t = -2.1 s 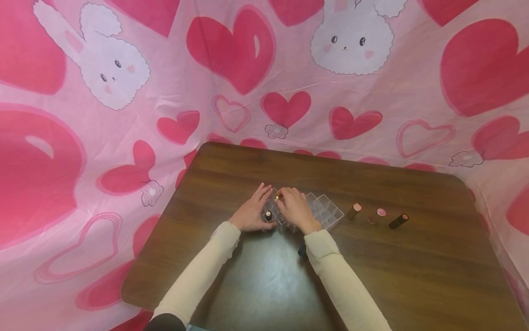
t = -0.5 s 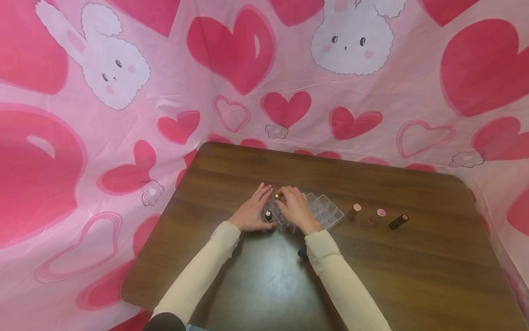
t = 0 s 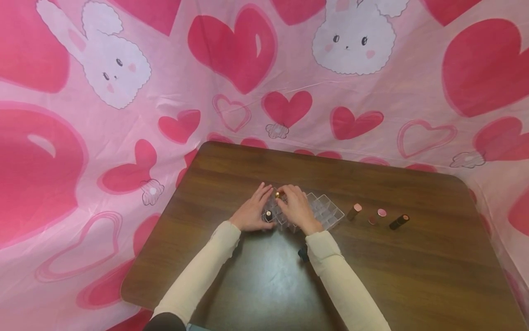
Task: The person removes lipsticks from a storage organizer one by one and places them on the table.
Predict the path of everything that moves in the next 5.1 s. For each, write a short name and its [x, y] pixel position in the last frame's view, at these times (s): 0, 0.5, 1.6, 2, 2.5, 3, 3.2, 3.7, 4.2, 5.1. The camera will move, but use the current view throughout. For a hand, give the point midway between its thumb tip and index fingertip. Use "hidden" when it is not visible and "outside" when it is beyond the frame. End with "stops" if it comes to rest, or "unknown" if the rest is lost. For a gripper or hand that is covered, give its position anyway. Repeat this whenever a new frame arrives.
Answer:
gold lipstick: [278, 195] [281, 191] [283, 189] [283, 190] [283, 190] [286, 190] [286, 190] [290, 189] [295, 189] [308, 193]
right hand: [277, 198] [280, 192] [282, 190] [282, 191] [282, 191] [283, 193] [284, 193] [287, 192] [292, 193] [305, 197]

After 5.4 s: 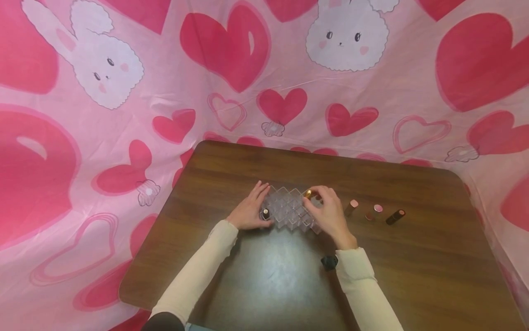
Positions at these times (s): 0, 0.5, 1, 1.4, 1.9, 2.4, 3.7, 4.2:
gold lipstick: [308, 194] [319, 200] [334, 206] [350, 207] [363, 212] [361, 216] [356, 226] [354, 228]
right hand: [307, 198] [317, 204] [332, 210] [349, 210] [362, 214] [360, 218] [355, 229] [354, 230]

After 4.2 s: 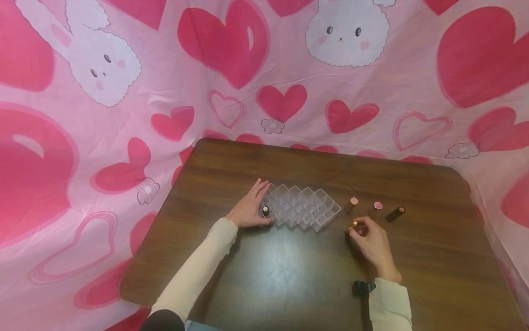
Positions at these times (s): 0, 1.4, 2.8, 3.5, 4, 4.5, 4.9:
right hand: [354, 228] [353, 229] [354, 225] [339, 212] [313, 212] [291, 213] [276, 213]

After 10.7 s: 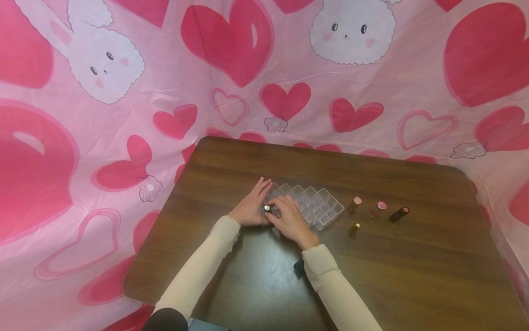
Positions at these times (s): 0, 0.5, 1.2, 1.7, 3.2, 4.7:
black lipstick with silver top: [268, 210] [269, 208] [269, 206] [270, 204] [277, 202] [293, 199]
right hand: [267, 212] [267, 210] [268, 209] [269, 208] [275, 206] [291, 201]

